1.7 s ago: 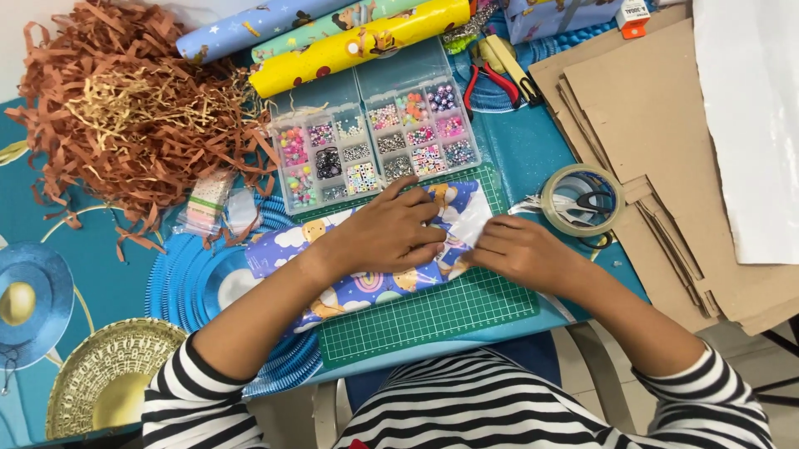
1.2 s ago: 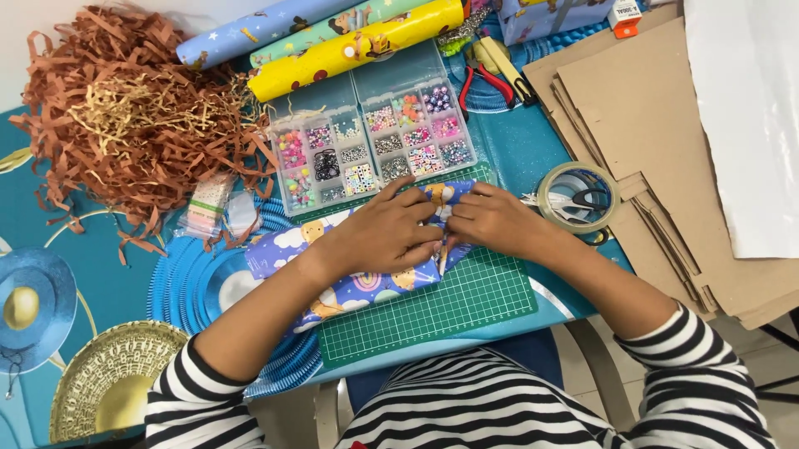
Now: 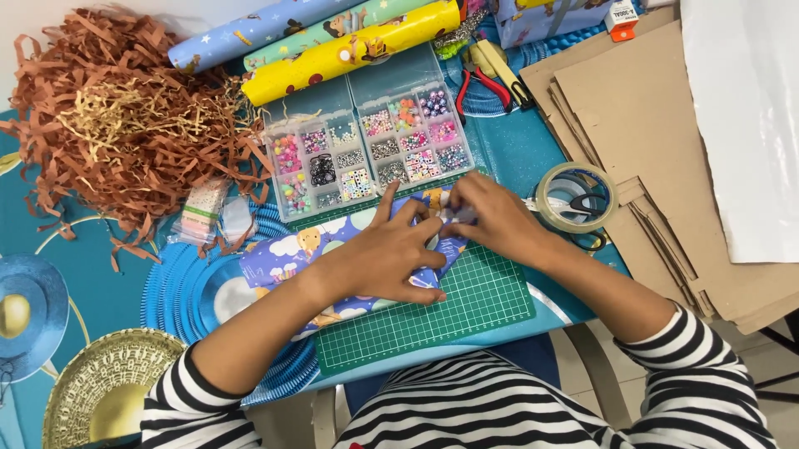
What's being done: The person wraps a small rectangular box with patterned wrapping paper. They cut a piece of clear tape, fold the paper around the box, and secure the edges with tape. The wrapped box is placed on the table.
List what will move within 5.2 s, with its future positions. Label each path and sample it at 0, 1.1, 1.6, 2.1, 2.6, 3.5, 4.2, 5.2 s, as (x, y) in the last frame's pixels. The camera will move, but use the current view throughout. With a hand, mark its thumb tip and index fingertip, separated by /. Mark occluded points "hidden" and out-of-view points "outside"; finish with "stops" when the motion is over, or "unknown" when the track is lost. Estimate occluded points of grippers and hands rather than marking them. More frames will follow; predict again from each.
left hand: (444, 298)/(437, 269) (452, 294)/(433, 263) (443, 297)/(435, 268) (444, 299)/(436, 268) (443, 299)/(435, 269) (453, 299)/(437, 263) (449, 298)/(444, 257) (399, 352)/(381, 316)
right hand: (445, 234)/(455, 207) (443, 211)/(433, 179) (474, 198)/(459, 190) (489, 195)/(466, 181) (453, 207)/(455, 196) (440, 252)/(441, 241) (474, 243)/(447, 226) (449, 285)/(428, 234)

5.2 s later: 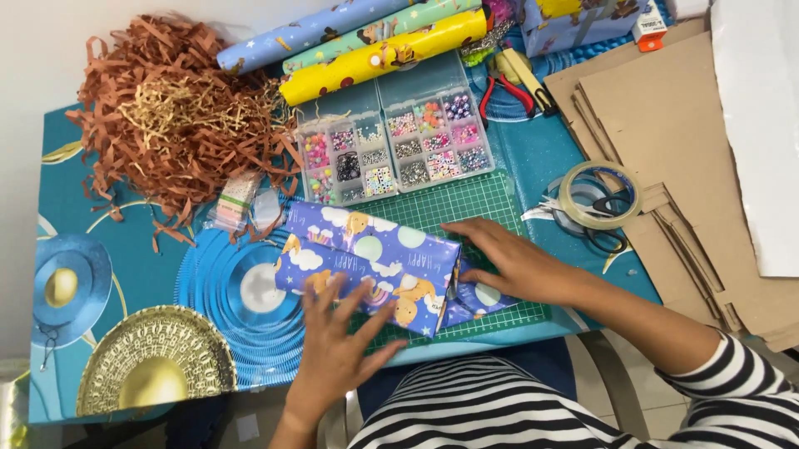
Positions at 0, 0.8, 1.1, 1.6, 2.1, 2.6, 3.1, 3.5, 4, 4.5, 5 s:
left hand: (409, 342)/(393, 301) (469, 275)/(461, 257) (463, 275)/(461, 254) (466, 272)/(453, 257) (468, 300)/(448, 261) (458, 308)/(466, 233) (473, 281)/(466, 271) (472, 274)/(474, 264) (473, 322)/(471, 286) (459, 306)/(468, 294) (462, 309)/(468, 295)
right hand: (462, 280)/(443, 229) (495, 278)/(483, 265) (478, 278)/(478, 263) (495, 258)/(497, 259) (475, 268)/(489, 279) (446, 255)/(458, 282) (469, 318)/(470, 308) (462, 315)/(463, 301) (476, 287)/(487, 275) (482, 286)/(474, 278) (479, 275)/(508, 243)

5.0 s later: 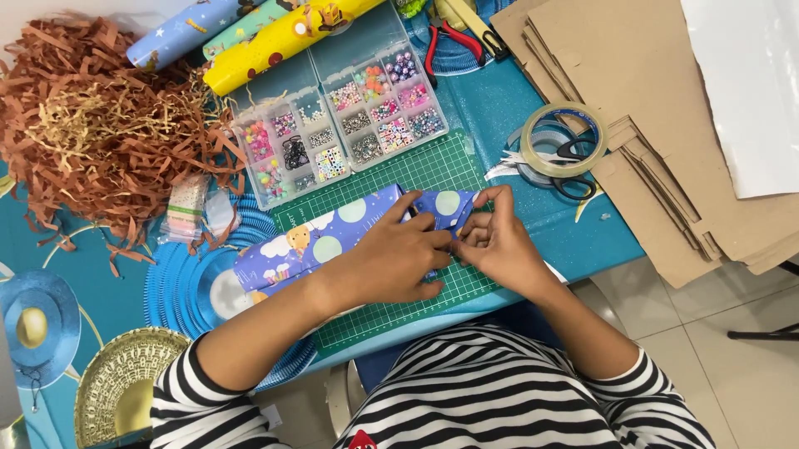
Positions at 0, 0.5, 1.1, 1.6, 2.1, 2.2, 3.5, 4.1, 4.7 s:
box in purple patterned wrapping paper: (335, 256) (334, 255) (335, 255) (334, 255) (333, 258) (330, 258) (340, 265) (346, 285) (358, 172)
left hand: (437, 283)/(441, 266) (433, 280)/(439, 257) (435, 281)/(437, 258) (431, 284)/(438, 264) (442, 284)/(431, 263) (440, 291)/(436, 254) (439, 301)/(427, 207) (361, 351)/(354, 336) (379, 272)/(361, 243)
right hand: (451, 244)/(476, 205) (458, 227)/(476, 198) (456, 259)/(455, 257) (457, 261)/(461, 257) (457, 212)/(448, 169) (445, 212)/(442, 174) (427, 253)/(412, 242) (439, 268)/(434, 274) (400, 262)/(402, 260)

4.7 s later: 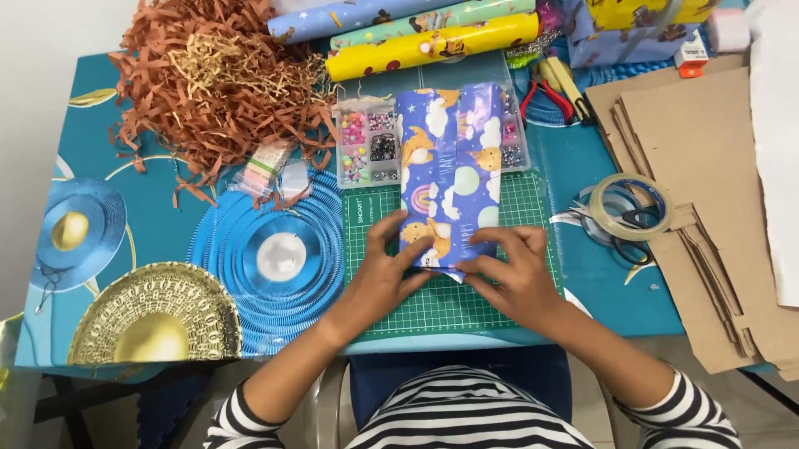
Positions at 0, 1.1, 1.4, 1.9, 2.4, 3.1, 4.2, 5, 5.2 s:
box in purple patterned wrapping paper: (449, 177) (440, 121) (443, 121) (445, 124) (446, 122) (462, 121) (419, 140) (406, 181) (420, 201)
left hand: (432, 275)/(430, 241) (430, 214)/(418, 202) (431, 212)/(428, 208) (425, 206)/(424, 214) (435, 205)/(425, 209) (448, 202)/(443, 210) (453, 238)/(468, 230) (473, 267)/(481, 265) (490, 304)/(516, 314)
right hand: (462, 269)/(466, 267) (455, 202)/(453, 206) (454, 212)/(451, 203) (455, 208)/(458, 206) (459, 206)/(468, 201) (460, 203)/(464, 195) (474, 214)/(474, 213) (492, 240)/(487, 252) (519, 253)/(523, 261)

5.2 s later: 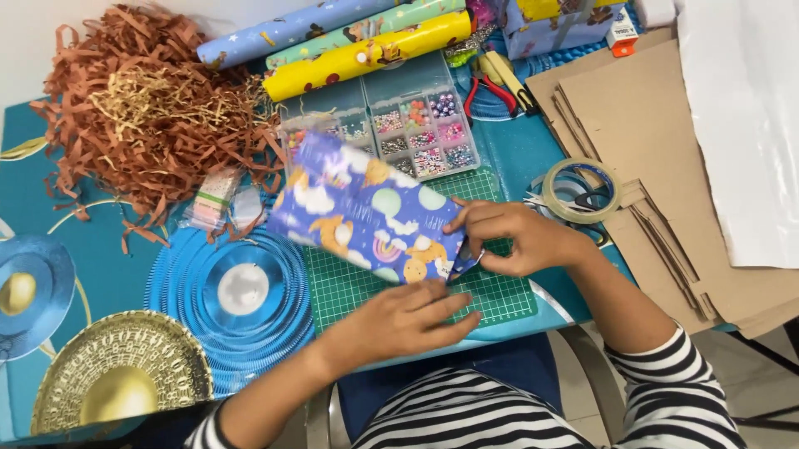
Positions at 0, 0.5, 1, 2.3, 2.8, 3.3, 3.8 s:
box in purple patterned wrapping paper: (368, 215) (370, 245) (367, 231) stops
roll of clear tape: (581, 191) (581, 191) (564, 179) (366, 204) (363, 212) (366, 216) (354, 195)
left hand: (449, 309)/(474, 316) (450, 281)/(470, 266) (445, 251)/(473, 235) (353, 209)/(367, 205) (348, 213)/(361, 213) (365, 227)/(368, 221) (386, 230)/(377, 194)
right hand: (472, 253)/(477, 260) (471, 217)/(464, 200) (551, 203)/(562, 193) (386, 231)/(391, 218) (387, 237)/(388, 229) (392, 241)/(389, 234) (390, 209)/(388, 191)

